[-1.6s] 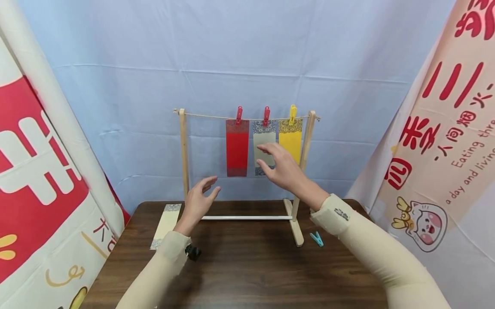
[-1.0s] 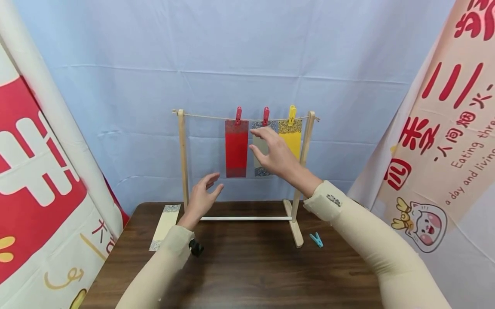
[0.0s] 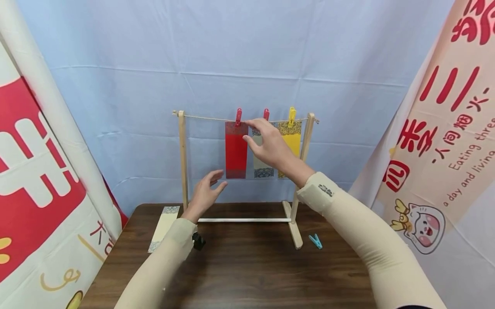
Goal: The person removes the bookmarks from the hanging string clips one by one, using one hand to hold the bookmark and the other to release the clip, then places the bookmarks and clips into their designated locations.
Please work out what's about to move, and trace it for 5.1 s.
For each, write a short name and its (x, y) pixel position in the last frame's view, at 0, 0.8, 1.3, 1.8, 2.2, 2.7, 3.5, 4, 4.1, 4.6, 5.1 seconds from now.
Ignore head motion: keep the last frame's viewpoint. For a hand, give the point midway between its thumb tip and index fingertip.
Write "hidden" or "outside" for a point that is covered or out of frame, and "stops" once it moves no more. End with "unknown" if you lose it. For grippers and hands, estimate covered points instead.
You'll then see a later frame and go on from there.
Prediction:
right hand: (250, 131) (247, 119) (246, 116) (243, 113) (244, 109) (245, 111) (244, 114) (244, 115) (244, 115) (246, 113) (247, 112)

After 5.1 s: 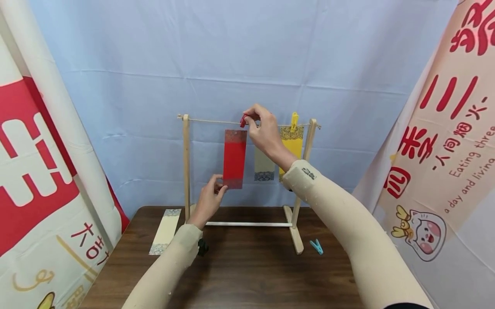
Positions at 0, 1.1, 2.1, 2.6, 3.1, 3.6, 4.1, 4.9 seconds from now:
red bookmark: (234, 160) (233, 161) (230, 166) (229, 169) (228, 169) (226, 173) (225, 176) (222, 181)
red clothespin: (244, 121) (245, 119) (248, 129) (251, 135) (254, 138) (256, 145) (258, 149) (262, 156)
left hand: (233, 182) (232, 185) (229, 189) (229, 193) (228, 193) (226, 196) (225, 199) (221, 205)
right hand: (250, 116) (251, 119) (253, 128) (255, 134) (257, 138) (261, 143) (263, 148) (267, 155)

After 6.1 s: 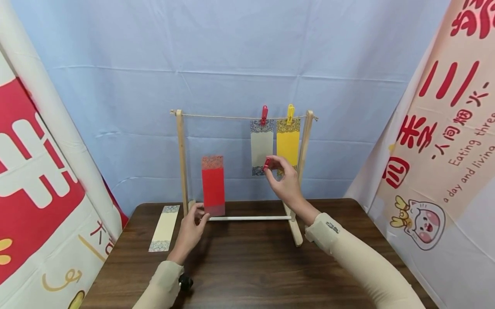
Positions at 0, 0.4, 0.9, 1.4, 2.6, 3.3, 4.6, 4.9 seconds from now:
red bookmark: (213, 186) (212, 188) (210, 193) (206, 196) (189, 203) (178, 207) (160, 214) (159, 217)
red clothespin: (267, 164) (268, 169) (273, 176) (279, 181) (302, 191) (312, 198) (322, 211) (321, 214)
left hand: (215, 210) (213, 212) (210, 217) (206, 220) (189, 229) (177, 232) (157, 236) (156, 237)
right hand: (271, 163) (273, 168) (279, 175) (285, 180) (307, 190) (318, 198) (328, 211) (327, 214)

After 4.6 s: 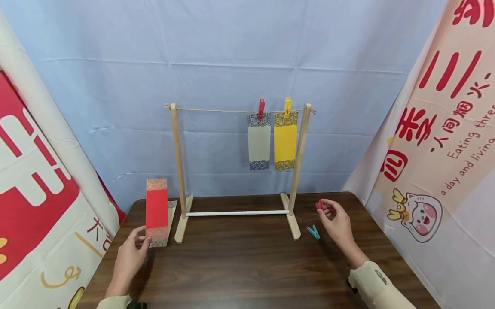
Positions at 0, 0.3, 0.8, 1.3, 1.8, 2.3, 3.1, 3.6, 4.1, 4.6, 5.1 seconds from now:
red bookmark: (157, 210) (156, 213) (158, 217) (159, 220) (161, 223) stops
red clothespin: (319, 205) (319, 208) (320, 213) (320, 218) (320, 220) (321, 222) (322, 224) (321, 225) (321, 227) (322, 227) hidden
left hand: (154, 232) (153, 233) (154, 236) (153, 238) (154, 238) (155, 239) (154, 240) (154, 241) (154, 242) (154, 243) (162, 235)
right hand: (326, 206) (325, 208) (326, 213) (327, 218) (326, 220) (327, 221) (327, 222) (328, 224) (326, 226) (327, 225) (322, 215)

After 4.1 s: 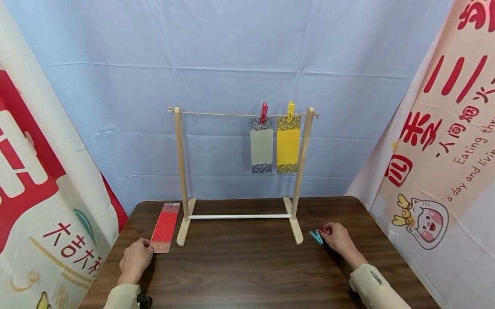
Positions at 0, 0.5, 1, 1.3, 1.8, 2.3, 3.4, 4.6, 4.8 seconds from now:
left hand: (156, 244) (156, 245) (164, 237) (173, 233) (190, 227) (207, 215) (219, 204) (226, 197) (226, 196)
right hand: (329, 231) (330, 230) (325, 220) (321, 217) (314, 211) (306, 202) (295, 186) (287, 172) (285, 169)

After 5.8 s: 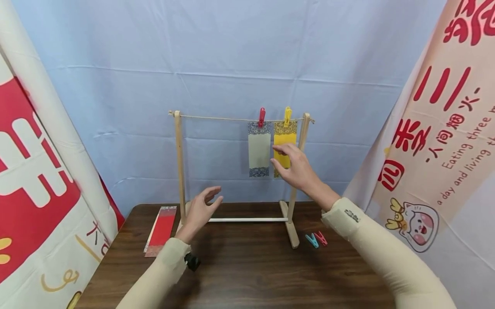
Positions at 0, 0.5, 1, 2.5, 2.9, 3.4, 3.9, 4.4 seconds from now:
left hand: (229, 193) (234, 187) (238, 182) (249, 177) (251, 176) (254, 175) stops
right hand: (278, 155) (276, 150) (275, 145) (274, 130) (274, 125) (273, 121) (269, 117) (267, 115)

